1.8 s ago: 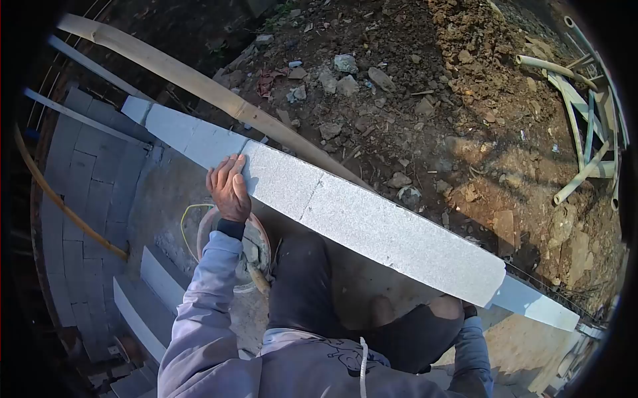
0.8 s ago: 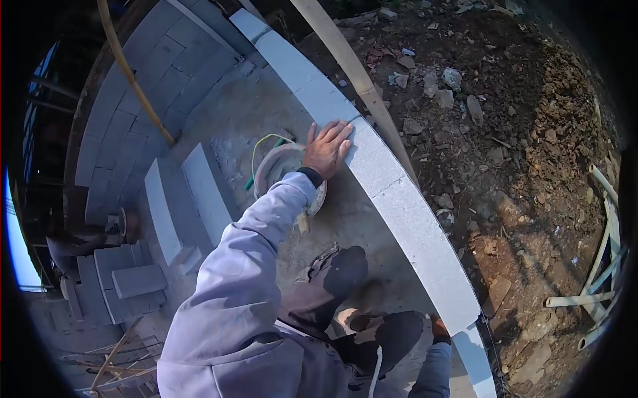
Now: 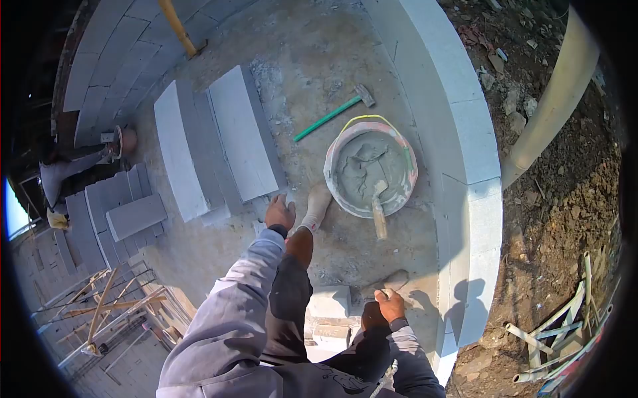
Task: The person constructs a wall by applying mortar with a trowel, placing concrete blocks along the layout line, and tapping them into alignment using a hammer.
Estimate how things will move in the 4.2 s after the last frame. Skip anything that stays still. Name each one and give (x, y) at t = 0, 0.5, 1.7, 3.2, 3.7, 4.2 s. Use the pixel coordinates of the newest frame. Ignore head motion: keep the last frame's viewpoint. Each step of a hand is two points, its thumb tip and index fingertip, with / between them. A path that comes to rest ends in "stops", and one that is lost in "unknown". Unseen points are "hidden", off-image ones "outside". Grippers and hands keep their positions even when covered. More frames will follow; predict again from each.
hammer with green handle: (334, 113) (344, 108) (428, 348) (455, 357) (452, 358) (440, 371)
left hand: (293, 204)/(285, 194) (312, 136)/(308, 126) (375, 366)/(365, 357) (481, 285)/(489, 251) unknown
right hand: (376, 293)/(382, 293) (311, 252)/(316, 257) (404, 329)/(396, 328) (459, 345)/(453, 344) (457, 347)/(453, 346) (437, 363)/(431, 365)

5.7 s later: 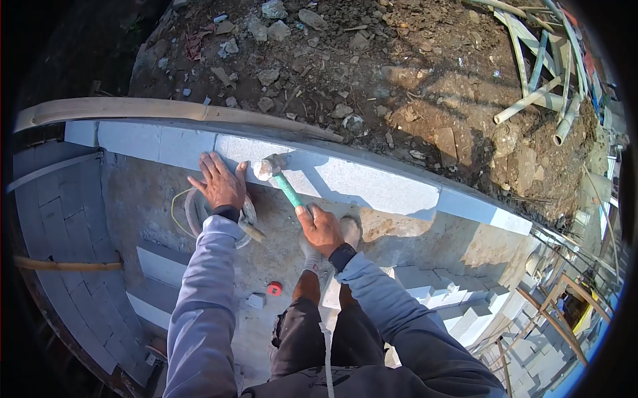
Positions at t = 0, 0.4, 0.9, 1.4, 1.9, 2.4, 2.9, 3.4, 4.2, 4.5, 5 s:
hammer with green handle: (287, 189) (363, 227) (367, 212) (367, 222) (371, 257) (394, 247) (394, 248) (400, 251) (397, 255) stops
left hand: (242, 166)/(211, 154) (300, 183)/(269, 161) (356, 195)/(323, 173) (356, 195)/(325, 172) (351, 195)/(323, 172) (338, 192)/(314, 170) (333, 187)/(309, 166) (352, 191)/(327, 175) (456, 207)/(458, 185) (458, 198)/(452, 190) (444, 188)/(440, 179)
right hand: (299, 211)/(309, 214) (378, 251)/(378, 259) (404, 237)/(403, 246) (420, 247)/(419, 252) (419, 269)/(416, 271) (416, 254)/(417, 258) (414, 277)/(416, 276) (406, 281)/(404, 281) (395, 320)/(388, 322) (399, 306)/(391, 307) (410, 305)/(401, 306)

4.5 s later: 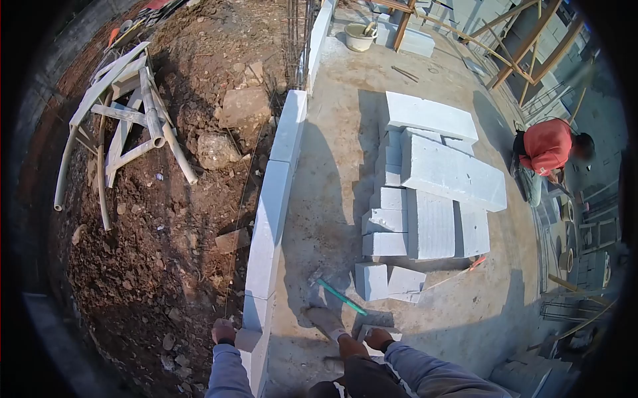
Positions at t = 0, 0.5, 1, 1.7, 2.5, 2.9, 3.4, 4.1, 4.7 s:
left hand: (230, 320)/(227, 322) (226, 335)/(221, 336) (214, 339)/(207, 342) (239, 312)/(230, 306) (267, 231)/(256, 237) (342, 47)/(333, 53) (368, 22)/(362, 28) outside/(366, 2) (433, 14)/(429, 18)
right hand: (363, 338)/(370, 335) (361, 329)/(367, 330) (352, 354)/(357, 354) (364, 354)/(368, 354) (418, 241)/(419, 247) (400, 142)/(399, 147) (417, 100)/(419, 102) (411, 18)/(411, 20) (462, 30)/(461, 32)

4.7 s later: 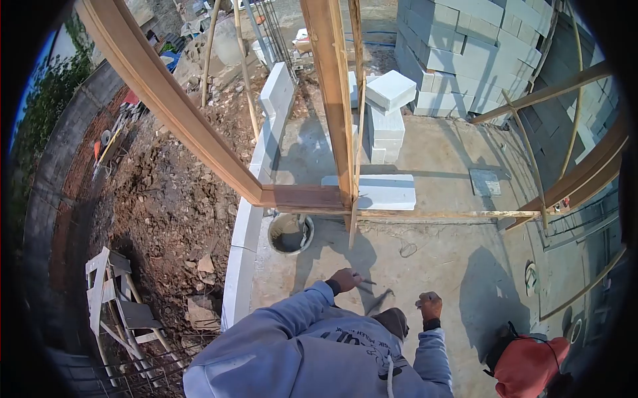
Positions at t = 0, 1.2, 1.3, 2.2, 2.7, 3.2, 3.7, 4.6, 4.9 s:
left hand: (363, 279)/(358, 278) (444, 152)/(442, 159) (435, 170)/(436, 176) (466, 83)/(464, 87) (430, 56)/(429, 61) (412, 43)/(412, 47) (389, 35)/(389, 39) (332, 27)/(331, 30) (310, 42)/(312, 45)
right hand: (423, 295)/(421, 297) (535, 109)/(534, 113) (506, 106)/(505, 109) (470, 88)/(470, 91) (453, 60)/(453, 63) (425, 31)/(426, 33) (416, 29)/(417, 31) (354, 19)/(354, 21) (331, 24)/(331, 26)

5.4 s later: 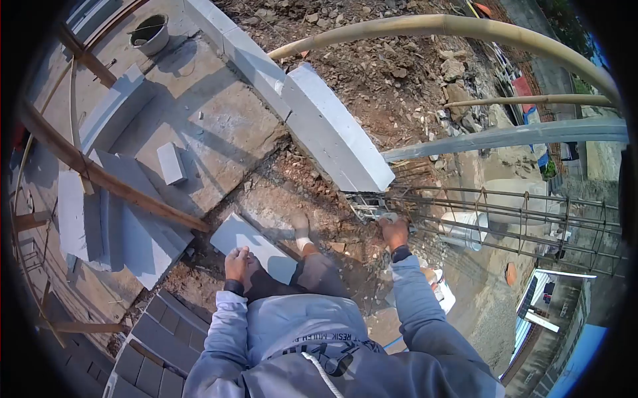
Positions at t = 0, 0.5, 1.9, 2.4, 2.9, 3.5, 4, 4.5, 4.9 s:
left hand: (246, 248)/(248, 253) (301, 233)/(303, 236) (327, 188)/(327, 192) (349, 159)/(346, 164) (350, 157)/(346, 163) (329, 158)/(327, 162) (306, 164)/(304, 168) (296, 181)/(294, 186) (293, 199)/(292, 206)
right hand: (380, 218)/(383, 218) (395, 165)/(397, 164) (391, 165)/(392, 163) (389, 164)/(393, 162) (389, 165)/(393, 161) (390, 164)/(392, 160) (387, 180)/(399, 175) (383, 179)/(394, 172) (364, 130)/(369, 125)

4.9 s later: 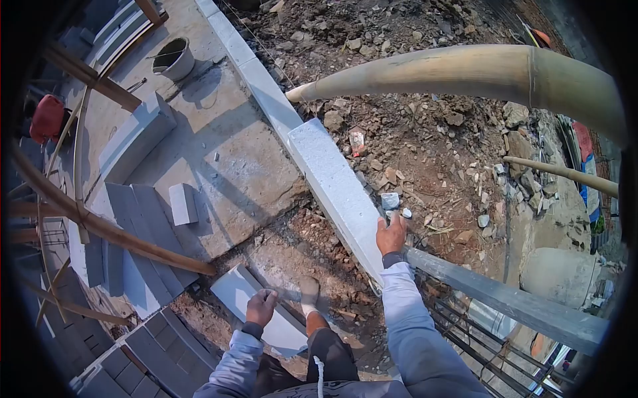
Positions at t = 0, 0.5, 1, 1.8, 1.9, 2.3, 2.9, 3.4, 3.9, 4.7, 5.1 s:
left hand: (274, 293)/(274, 298) (261, 278)/(262, 283) (245, 295)/(247, 300) (150, 350)/(156, 347) (138, 359)/(144, 358) (116, 380)/(121, 378) (65, 316)/(68, 314) (58, 292)/(62, 293) (31, 232)/(35, 234) unknown
right hand: (382, 220)/(391, 213) (377, 213)/(387, 208) (356, 247)/(369, 236) (201, 318)/(210, 311) (179, 336)/(186, 330) (111, 345)/(112, 335) (79, 306)/(81, 300) (55, 248)/(58, 244) (48, 214)/(49, 216) (35, 137)/(37, 138) (44, 130)/(45, 131)

